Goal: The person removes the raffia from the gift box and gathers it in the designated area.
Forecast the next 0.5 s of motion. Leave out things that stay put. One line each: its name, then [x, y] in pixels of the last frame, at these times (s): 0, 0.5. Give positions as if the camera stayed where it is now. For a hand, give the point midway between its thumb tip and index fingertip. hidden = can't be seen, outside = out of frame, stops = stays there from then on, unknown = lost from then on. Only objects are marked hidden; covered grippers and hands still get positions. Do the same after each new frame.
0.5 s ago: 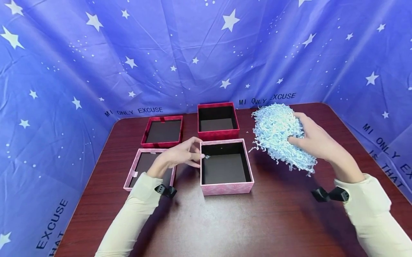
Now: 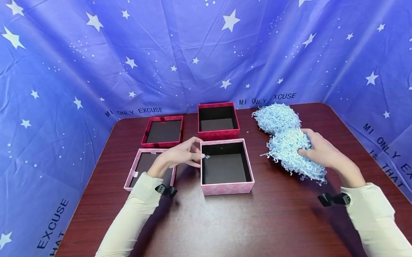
bunch of light blue raffia: [295, 154] [302, 159]
right hand: [303, 140] [309, 146]

